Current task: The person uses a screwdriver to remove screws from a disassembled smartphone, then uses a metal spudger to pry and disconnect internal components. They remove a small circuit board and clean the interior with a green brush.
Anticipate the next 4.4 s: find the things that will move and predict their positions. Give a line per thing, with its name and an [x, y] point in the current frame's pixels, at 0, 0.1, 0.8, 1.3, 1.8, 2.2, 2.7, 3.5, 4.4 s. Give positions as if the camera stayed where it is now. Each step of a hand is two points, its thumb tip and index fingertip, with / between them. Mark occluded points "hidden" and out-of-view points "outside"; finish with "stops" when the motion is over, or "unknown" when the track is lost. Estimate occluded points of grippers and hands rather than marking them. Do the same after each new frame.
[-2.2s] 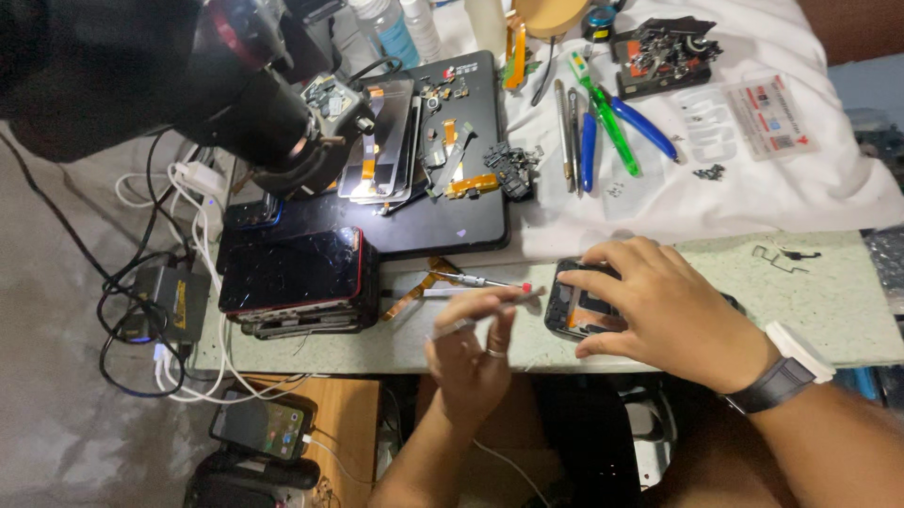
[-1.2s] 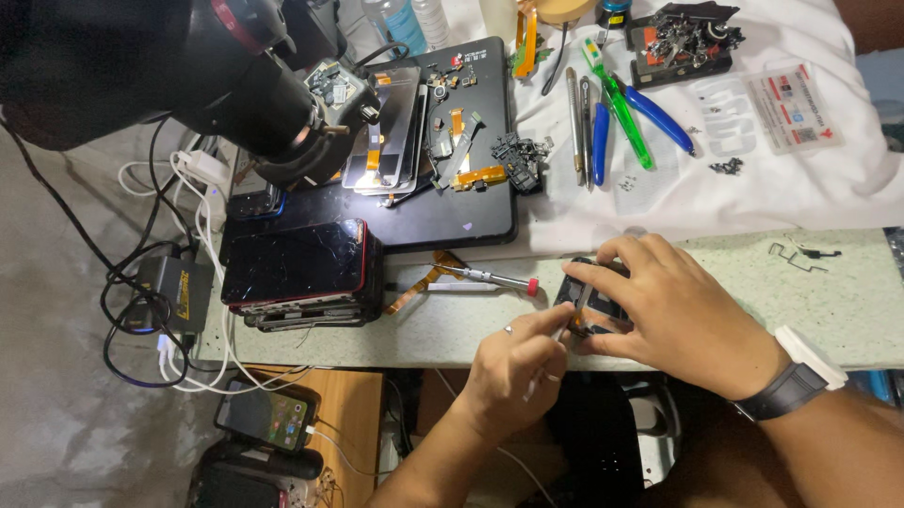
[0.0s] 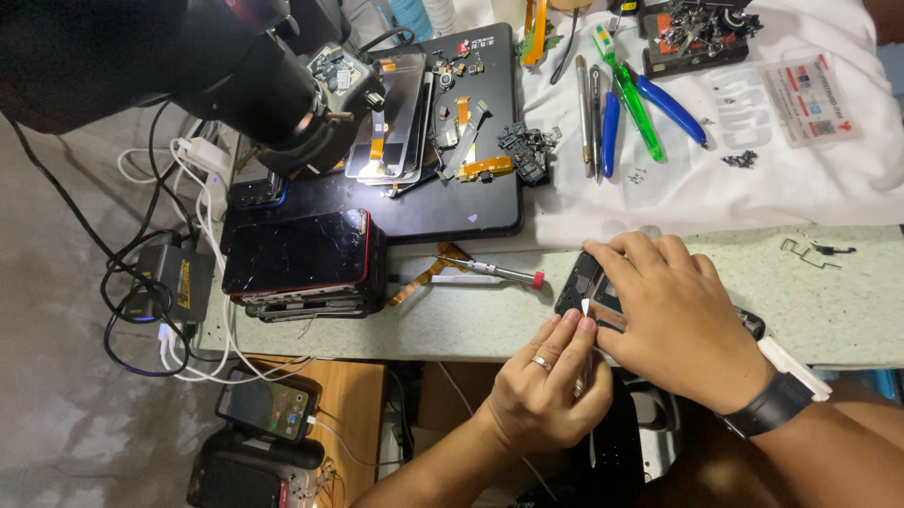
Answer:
metal spudger: [586, 374] [587, 374] [586, 377] [585, 374] [584, 374] [583, 373] [535, 412] [583, 319] [597, 343]
left hand: [597, 366]/[597, 359] [597, 366]/[597, 359] [595, 376]/[586, 362] [594, 374]/[586, 366] [587, 366]/[589, 362] [589, 364]/[588, 359] [550, 355]/[562, 342] [597, 322]/[574, 288] [587, 298]/[572, 291]

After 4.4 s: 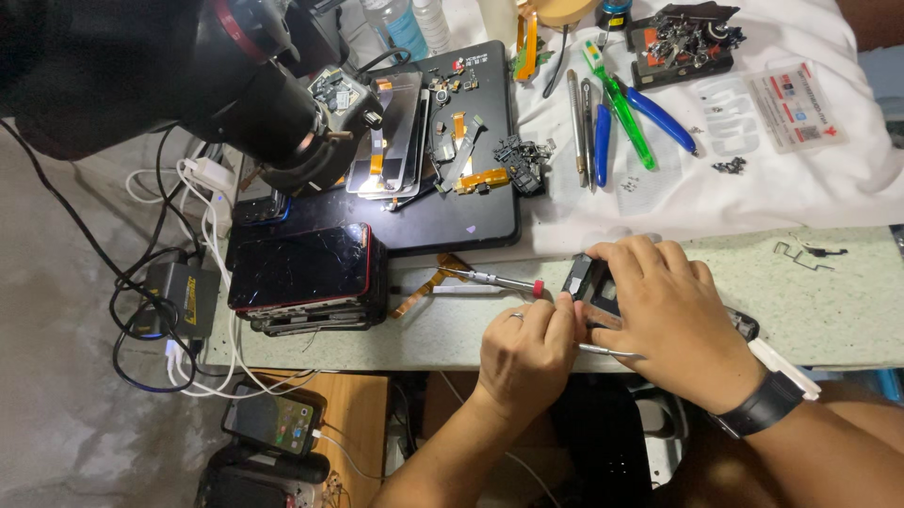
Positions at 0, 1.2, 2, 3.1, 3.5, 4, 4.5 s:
disassembled smartphone frame: [607, 305] [613, 306] [612, 306] [607, 305] [634, 334] stops
metal spudger: [590, 349] [591, 361] [573, 358] [562, 333] [559, 337] [556, 333] [501, 290]
small black speaker module: [578, 279] [580, 282] [580, 285] [571, 286] [573, 285] [559, 276] [550, 268]
left hand: [580, 304]/[565, 298] [575, 315]/[562, 299] [575, 325]/[572, 302] [571, 310]/[553, 299] [569, 311]/[553, 300] [553, 300]/[548, 296] [528, 291]/[534, 282]
right hand: [583, 323]/[594, 252] [578, 325]/[595, 255] [582, 338]/[594, 257] [570, 332]/[587, 250] [602, 283]/[600, 264] stops

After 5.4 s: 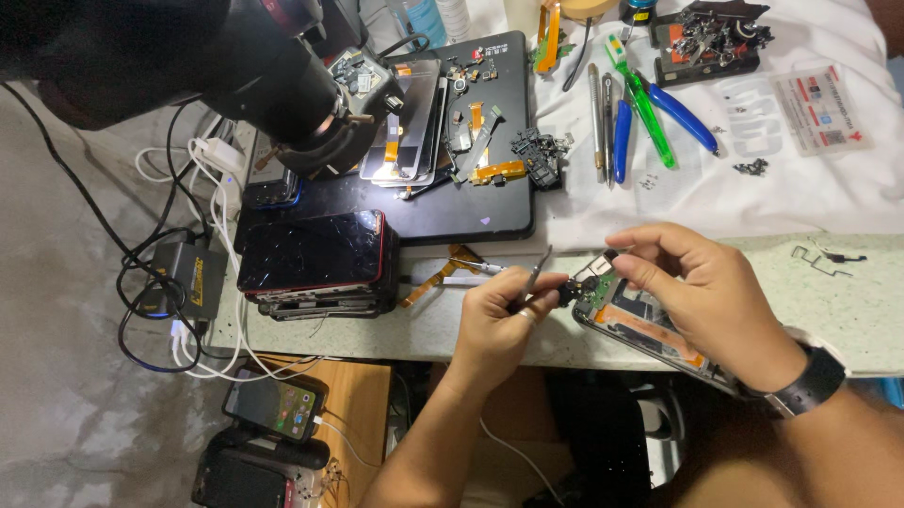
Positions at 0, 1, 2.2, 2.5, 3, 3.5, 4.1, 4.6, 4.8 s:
disassembled smartphone frame: [658, 327] [658, 327] [658, 327] [658, 327] [635, 317] [657, 323] [667, 323] stops
metal spudger: [533, 279] [508, 289] [522, 303] [441, 289] [488, 263] [513, 280] hidden hidden hidden
small black speaker module: [589, 275] [592, 290] [586, 303] [518, 257] [538, 255] stops
small green circuit board: [600, 289] [600, 289] [600, 289] [600, 289] [600, 289] [600, 289] [614, 285] [624, 286] [626, 283]
left hand: [555, 294]/[562, 276] [553, 309]/[553, 281] [562, 314]/[560, 297] [491, 282]/[487, 271] [508, 258]/[501, 250] [514, 296]/[505, 280] [572, 314]/[583, 301] [590, 330]/[597, 314] [588, 329]/[593, 316]
right hand: [623, 269]/[609, 245] [634, 286]/[627, 276] [615, 302]/[619, 302] [649, 258]/[648, 243] [595, 311]/[600, 244] [630, 278]/[621, 240] [636, 279]/[623, 254] [663, 277]/[651, 263] [664, 276]/[651, 263]

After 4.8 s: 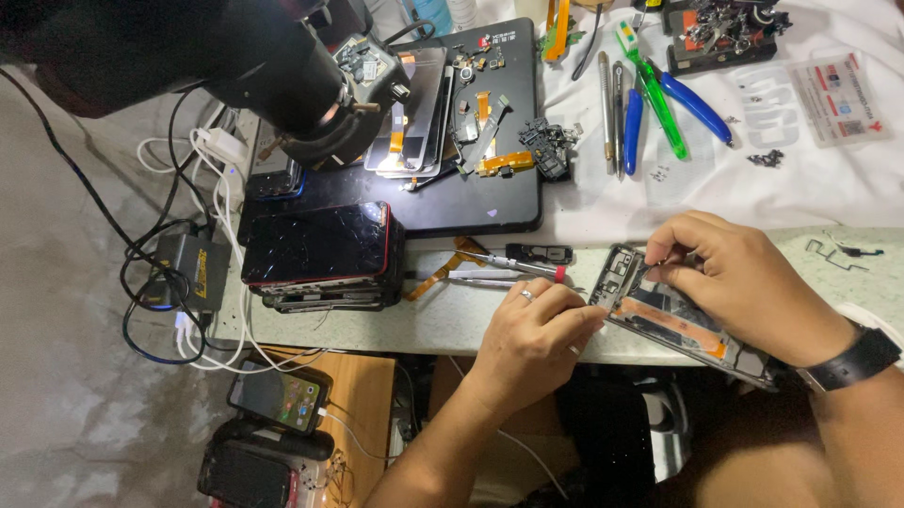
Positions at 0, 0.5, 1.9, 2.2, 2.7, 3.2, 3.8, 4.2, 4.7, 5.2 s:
metal spudger: hidden [571, 337] [589, 332] [592, 342] [591, 345] [575, 341] [525, 282] stops
green toothbrush: [651, 92] [651, 92] [651, 92] [651, 92] [651, 92] [651, 92] [651, 92] [678, 128] [669, 135] [646, 134]
left hand: [595, 324]/[600, 311] [584, 310]/[592, 295] [617, 311]/[613, 295] [620, 316]/[613, 298] [619, 321]/[614, 300] [613, 307]/[598, 299] [623, 33]/[612, 28] [671, 68]/[668, 59] [668, 64]/[667, 63] [654, 51]/[656, 48]
right hand: [673, 270]/[660, 258] [656, 265]/[642, 247] [650, 287]/[640, 277] [653, 289]/[651, 289] [653, 287]/[654, 290] [639, 298]/[644, 291] [643, 298]/[643, 278] [642, 296]/[639, 275] [647, 300]/[641, 277] [650, 299]/[638, 281]

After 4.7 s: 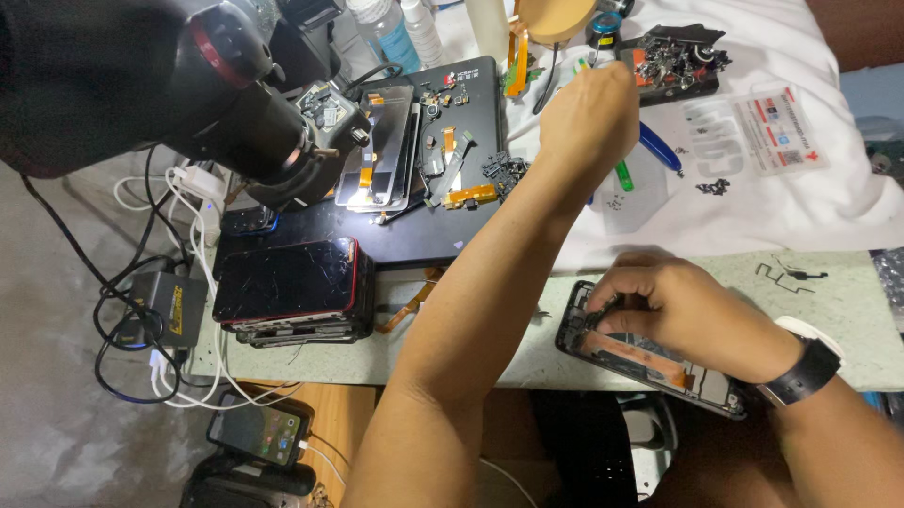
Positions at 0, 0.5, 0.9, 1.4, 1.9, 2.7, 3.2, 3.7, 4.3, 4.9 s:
small green circuit board: [599, 313] [598, 315] [594, 318] [590, 316] [588, 325] [590, 321] [585, 323] stops
green toothbrush: [619, 167] [599, 164] [597, 104] [539, 344] [516, 351] [526, 357] [509, 342] [526, 351] [537, 350] [549, 327]
left hand: [613, 100]/[613, 99] [600, 88]/[604, 84] [592, 114]/[591, 99] [527, 368]/[528, 348] [508, 366]/[506, 365] [520, 369]/[509, 377] [501, 355]/[502, 354] [514, 367]/[523, 359] [525, 365]/[529, 362] [540, 346]/[542, 334]

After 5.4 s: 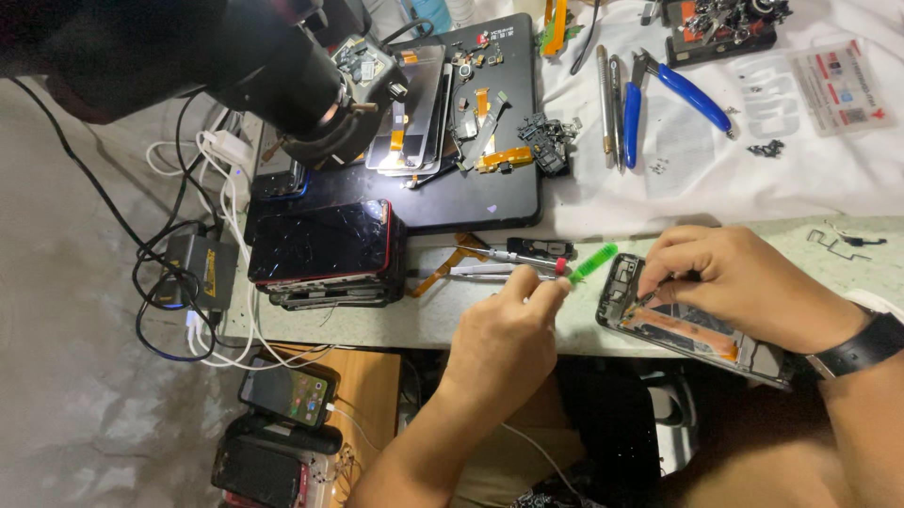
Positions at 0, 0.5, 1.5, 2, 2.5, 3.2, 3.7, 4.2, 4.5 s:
disassembled smartphone frame: [694, 325] [694, 325] [694, 325] [694, 325] [694, 325] [694, 325] [694, 325] [694, 325] [730, 310]
green toothbrush: [566, 282] [564, 299] [575, 337] [563, 339] [598, 286] [558, 309] [585, 321] [576, 297] [554, 295]
left hand: [548, 308]/[560, 291] [543, 321]/[558, 310] [552, 351]/[552, 358] [549, 351]/[553, 348] [587, 304]/[587, 297] [548, 332]/[548, 319] [574, 350]/[577, 334] [570, 317]/[574, 298] [548, 325]/[544, 302]
right hand: [647, 303]/[642, 289] [653, 303]/[643, 288] [654, 303]/[647, 287] [654, 307]/[647, 290] [655, 308]/[647, 293] [671, 294]/[678, 284] [671, 300]/[678, 286] [668, 299]/[679, 271] [634, 331]/[635, 285]

